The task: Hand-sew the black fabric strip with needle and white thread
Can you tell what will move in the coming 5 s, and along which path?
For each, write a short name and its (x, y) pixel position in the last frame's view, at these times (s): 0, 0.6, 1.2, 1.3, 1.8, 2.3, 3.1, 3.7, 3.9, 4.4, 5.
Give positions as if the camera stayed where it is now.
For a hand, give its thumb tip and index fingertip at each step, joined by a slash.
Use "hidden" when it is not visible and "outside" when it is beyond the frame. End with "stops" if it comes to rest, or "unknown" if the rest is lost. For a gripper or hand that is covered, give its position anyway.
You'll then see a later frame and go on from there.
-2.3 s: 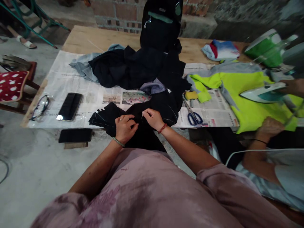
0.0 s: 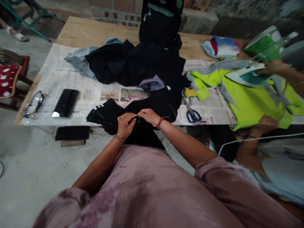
needle with white thread: (138, 118) (139, 118) (138, 117) (138, 119) (137, 121) (136, 122) (134, 123) (135, 122) stops
left hand: (135, 119)/(137, 118) (137, 123)/(137, 123) (137, 122)/(138, 122) (137, 121)/(138, 121) (136, 122)/(136, 119) (135, 122)/(135, 123) (132, 122)/(134, 123) (131, 123)/(134, 124) (129, 124)/(133, 125) (132, 124)/(134, 122) (133, 122)/(134, 123)
right hand: (137, 114)/(138, 118) (138, 112)/(139, 117) (138, 114)/(139, 118) (138, 115)/(139, 119) (137, 115)/(138, 120) (150, 116)/(148, 117) (135, 126)/(136, 128) (138, 126)/(137, 127) (138, 125)/(136, 125) (140, 125)/(140, 126) (139, 124)/(138, 124)

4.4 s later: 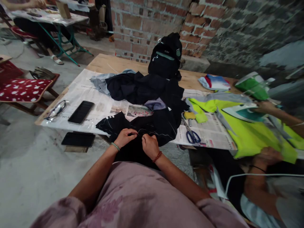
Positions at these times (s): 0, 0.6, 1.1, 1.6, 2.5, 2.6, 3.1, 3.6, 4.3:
left hand: (136, 135)/(138, 134) (137, 134)/(138, 135) (138, 133)/(139, 135) (137, 135)/(138, 135) (136, 131)/(139, 130) (137, 133)/(139, 130) (138, 134)/(138, 134) (138, 133)/(137, 132) (136, 129)/(137, 132)
right hand: (143, 138)/(143, 139) (143, 137)/(141, 137) (142, 136)/(141, 136) (142, 136)/(143, 137) (144, 138)/(145, 140) (144, 138)/(145, 139) (144, 137)/(145, 139) (144, 133)/(144, 134) (142, 129)/(140, 129)

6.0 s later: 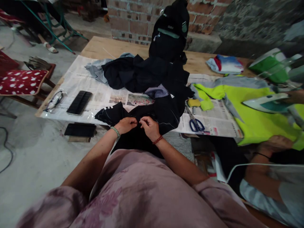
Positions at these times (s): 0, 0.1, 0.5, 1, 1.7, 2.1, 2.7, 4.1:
needle with white thread: (139, 122) (139, 122) (139, 122) (140, 122) (142, 120) (143, 118) (142, 119) (139, 114)
right hand: (141, 121)/(140, 121) (141, 121)/(140, 121) (140, 122)/(139, 121) (142, 121)/(141, 121) (144, 118)/(143, 119) (145, 116)/(144, 118) (144, 117)/(143, 118) (143, 110)/(142, 109)

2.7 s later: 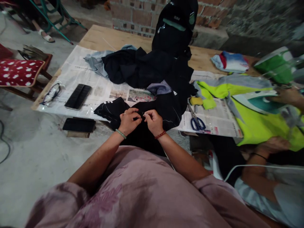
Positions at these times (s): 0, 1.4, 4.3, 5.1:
needle with white thread: (143, 116) (140, 110) (168, 110) (154, 120)
right hand: (145, 114)/(144, 115) (145, 106)/(144, 105) (172, 111)/(167, 112) (155, 124)/(152, 124)

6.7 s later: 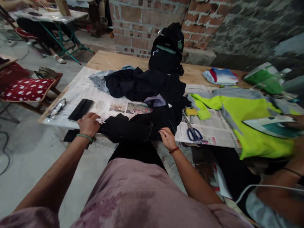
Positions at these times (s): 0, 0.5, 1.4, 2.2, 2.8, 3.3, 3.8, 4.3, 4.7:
black garment with white stripes: (138, 127) (141, 126) (143, 126) stops
needle with white thread: (158, 132) (159, 131) (159, 131) (159, 131) (159, 131) (160, 127) (176, 127) hidden hidden
left hand: (98, 121)/(102, 119) (132, 120)/(134, 119) (138, 128)/(140, 123) (140, 128)/(140, 128) (138, 127)/(136, 126) (139, 130)/(139, 127) (139, 132)/(138, 131) stops
right hand: (161, 132)/(158, 132) (161, 132)/(158, 132) (162, 132)/(158, 132) (162, 132)/(159, 132) (162, 132)/(159, 133) (162, 129)/(159, 129) (183, 122)/(179, 121) unknown

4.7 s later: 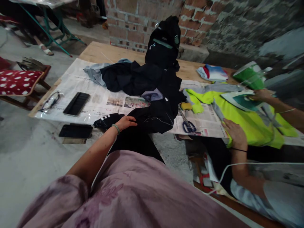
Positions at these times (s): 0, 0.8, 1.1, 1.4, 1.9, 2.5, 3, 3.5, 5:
needle with white thread: hidden hidden (186, 127) (138, 132) (138, 126) stops

